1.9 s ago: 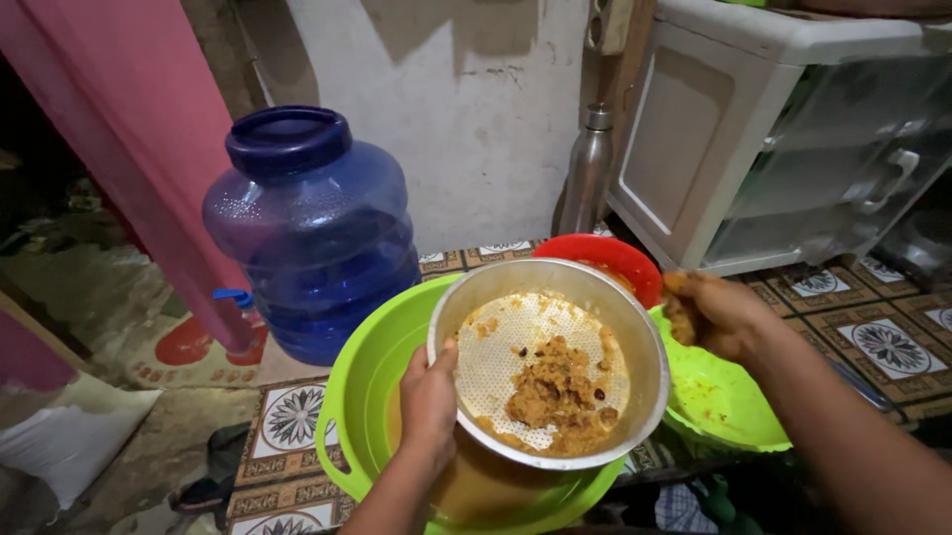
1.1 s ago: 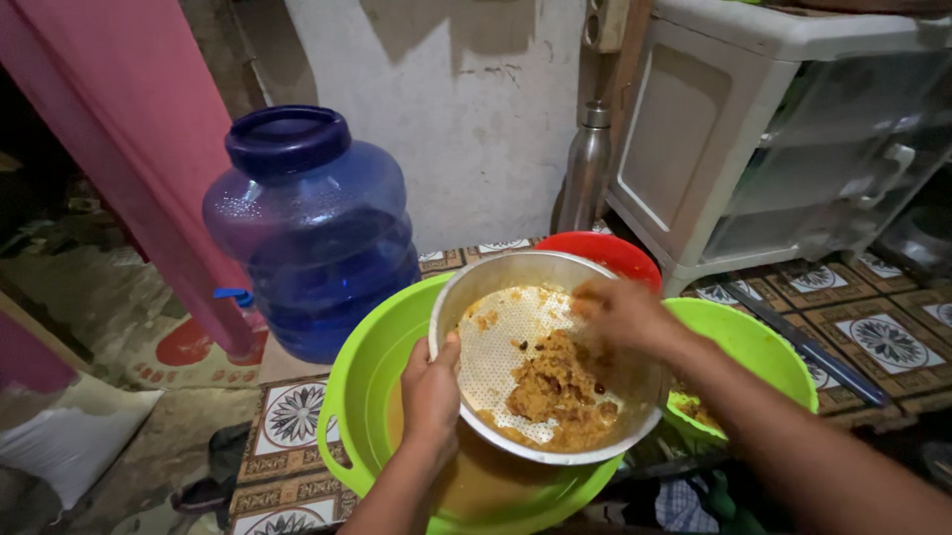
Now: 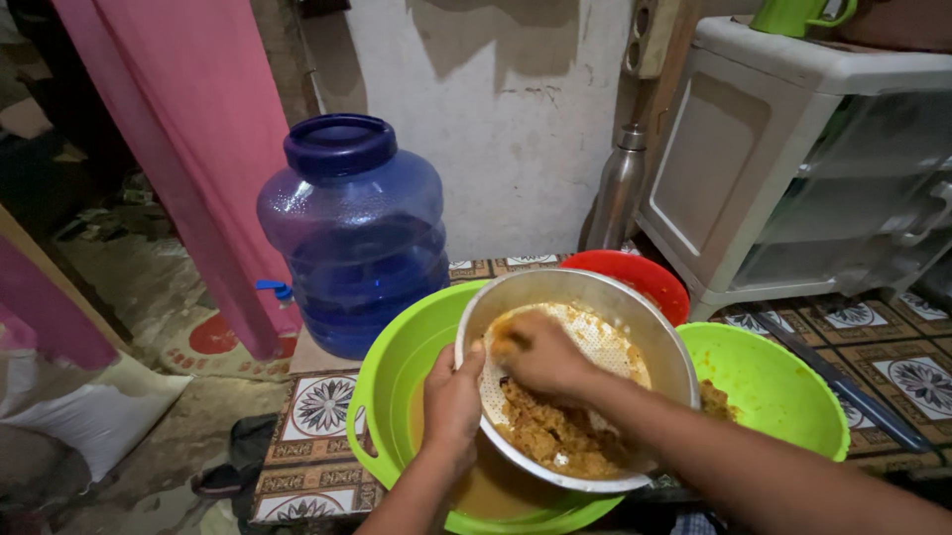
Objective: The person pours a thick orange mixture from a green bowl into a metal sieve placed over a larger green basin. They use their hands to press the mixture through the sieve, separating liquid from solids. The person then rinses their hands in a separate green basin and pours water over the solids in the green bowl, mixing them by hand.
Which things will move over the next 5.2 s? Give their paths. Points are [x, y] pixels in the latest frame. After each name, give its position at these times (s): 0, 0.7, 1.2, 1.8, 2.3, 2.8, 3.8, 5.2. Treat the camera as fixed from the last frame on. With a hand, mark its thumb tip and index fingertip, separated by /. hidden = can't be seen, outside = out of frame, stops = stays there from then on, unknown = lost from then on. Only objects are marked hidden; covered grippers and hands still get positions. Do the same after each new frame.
round metal sieve: [576, 377] [551, 371] [552, 380] [555, 383] [555, 383] [558, 380] [560, 371] [548, 361]
clump of orange-brown pulp: [556, 429] [581, 424] [578, 437] [580, 368] [569, 379] [565, 384] [733, 420] [721, 415]
left hand: [476, 347]/[481, 341] [455, 340]/[465, 341] [459, 341]/[466, 343] [460, 350]/[469, 351] [457, 348]/[467, 348] [459, 347]/[467, 348] [464, 343]/[473, 345] [448, 339]/[458, 339]
right hand: [496, 349]/[497, 336] [588, 454]/[564, 419] [562, 452]/[544, 428] [551, 327]/[546, 339] [547, 351]/[566, 379] [540, 340]/[552, 383] [737, 401]/[741, 380] [523, 438]/[519, 434]

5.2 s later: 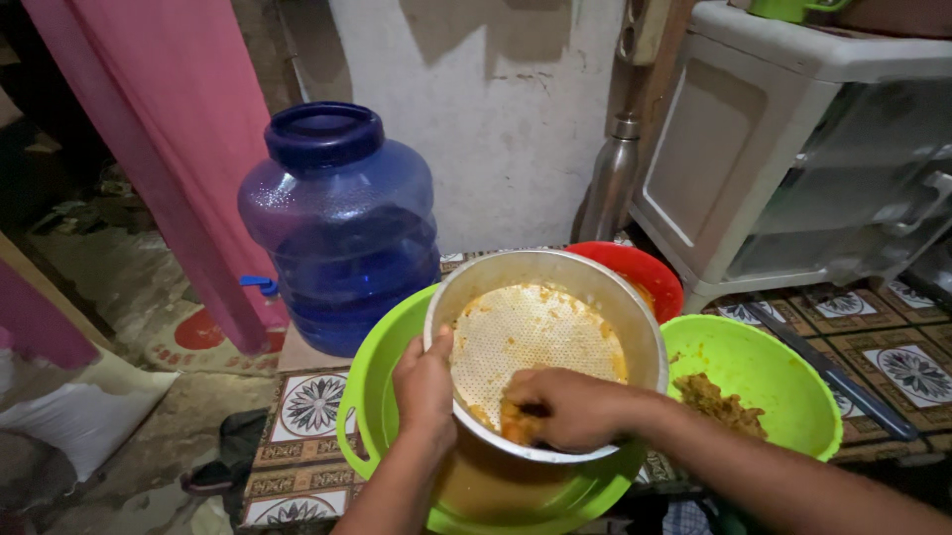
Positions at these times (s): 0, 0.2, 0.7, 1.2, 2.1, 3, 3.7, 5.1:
round metal sieve: [546, 355] [543, 361] [536, 359] [540, 364] [538, 370] [533, 369] [522, 373] [513, 415]
left hand: [444, 333]/[454, 332] [445, 331]/[455, 331] [438, 330]/[449, 338] [443, 338]/[452, 333] [437, 342]/[446, 339] [439, 343]/[447, 343] [427, 354]/[433, 353] [556, 333]/[555, 307]
right hand: [521, 433]/[516, 429] [582, 445]/[581, 436] [537, 423]/[539, 432] [534, 303]/[527, 321] [532, 314]/[527, 337] [724, 382]/[725, 376] [701, 394]/[726, 387] [727, 379]/[724, 366]

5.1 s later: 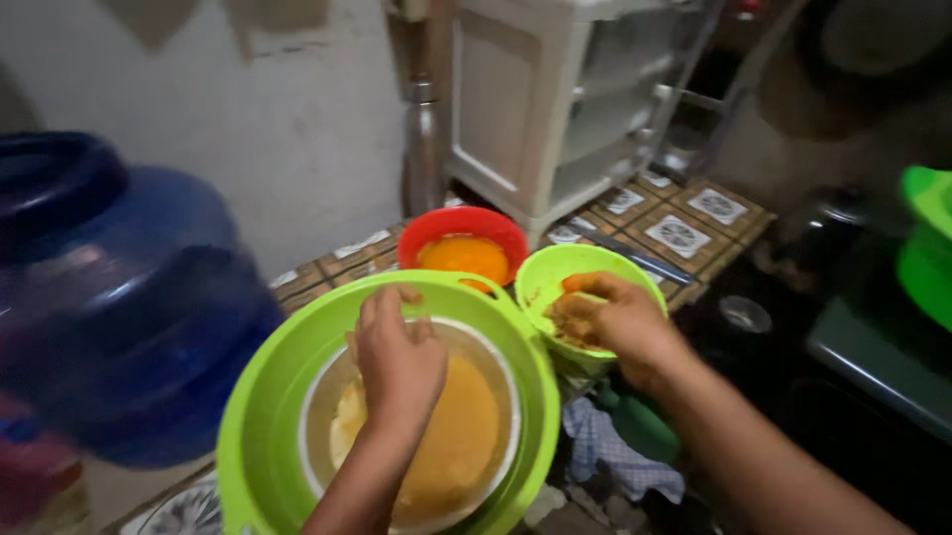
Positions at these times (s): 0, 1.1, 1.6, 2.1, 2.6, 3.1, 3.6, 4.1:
clear plastic measuring cup: hidden outside outside outside outside outside [942, 161] [632, 282]
left hand: [422, 326]/[411, 302] outside outside outside outside outside [934, 157]/[873, 132] [634, 265]/[601, 241]
right hand: [573, 303]/[566, 292] outside outside outside outside outside outside [640, 233]/[627, 245]

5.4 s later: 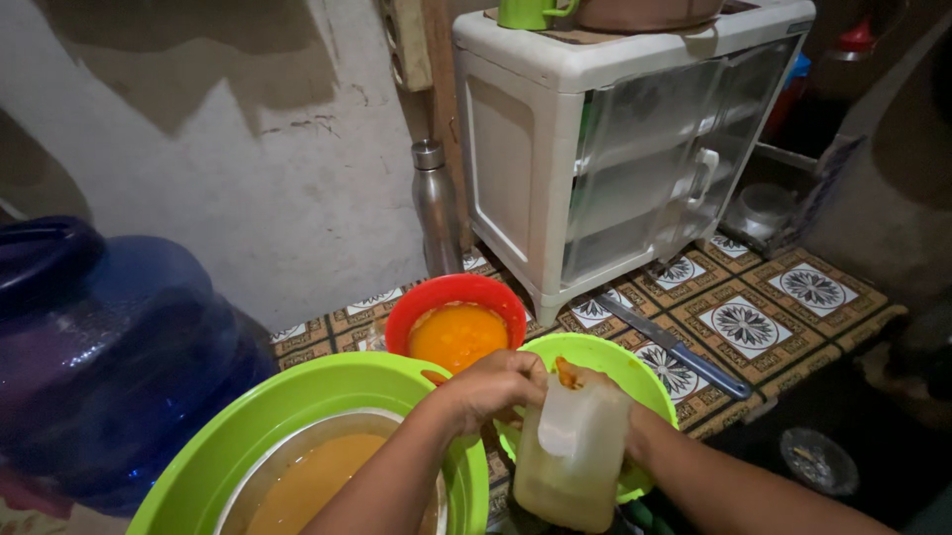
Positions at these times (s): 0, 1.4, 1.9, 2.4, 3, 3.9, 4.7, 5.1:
clear plastic measuring cup: [573, 449] [560, 405] [556, 410] [525, 359] [877, 352] outside outside outside
left hand: [546, 403]/[540, 392] [533, 345]/[515, 355] [542, 342]/[534, 355] [473, 286]/[482, 320] [802, 312]/[787, 349] outside outside outside
right hand: [564, 365]/[550, 389] [579, 371]/[559, 374] [612, 367]/[590, 360] [595, 392]/[600, 369] outside outside outside outside

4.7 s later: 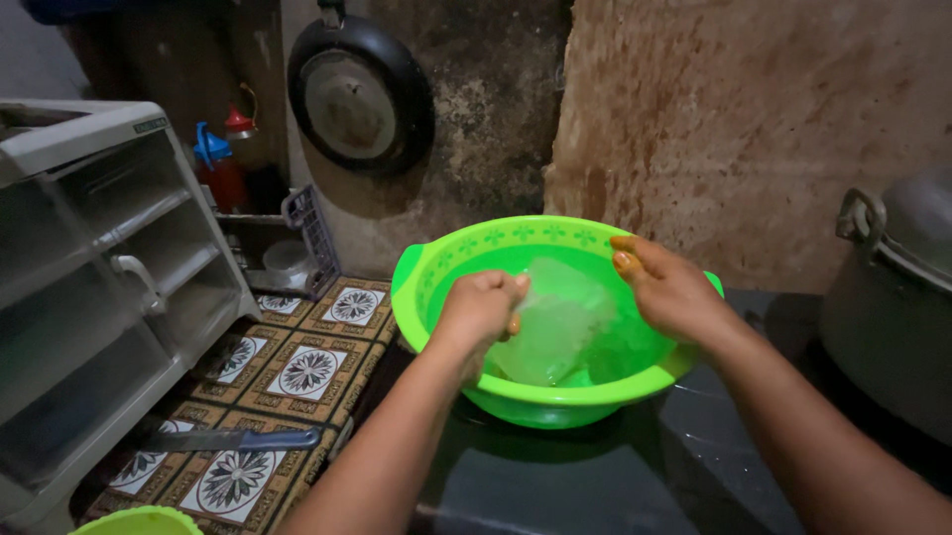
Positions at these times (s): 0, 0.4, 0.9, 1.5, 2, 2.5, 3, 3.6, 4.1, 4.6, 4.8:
clear plastic measuring cup: [550, 322] [540, 288] [435, 286] outside outside outside outside outside outside outside outside
left hand: [529, 277]/[525, 305] [490, 249]/[495, 276] [362, 253]/[378, 284] outside outside outside outside outside outside outside outside
right hand: [618, 259]/[615, 242] [614, 267]/[624, 228] [518, 270]/[531, 224] [122, 446]/[121, 387] outside outside outside outside outside outside outside

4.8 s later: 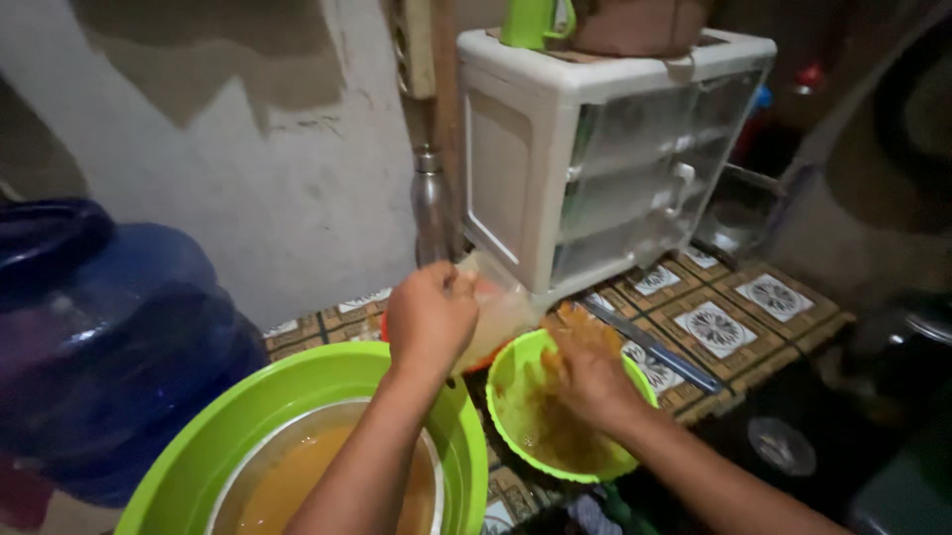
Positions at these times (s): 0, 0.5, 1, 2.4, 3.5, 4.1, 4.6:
clear plastic measuring cup: [491, 309] [842, 271] outside outside outside [618, 317] [499, 340]
left hand: [473, 269]/[459, 281] [806, 230]/[773, 252] outside outside outside [581, 259]/[577, 283] [497, 291]/[476, 307]
right hand: [546, 361]/[547, 326] outside outside outside outside [696, 329]/[705, 290] [572, 347]/[576, 323]

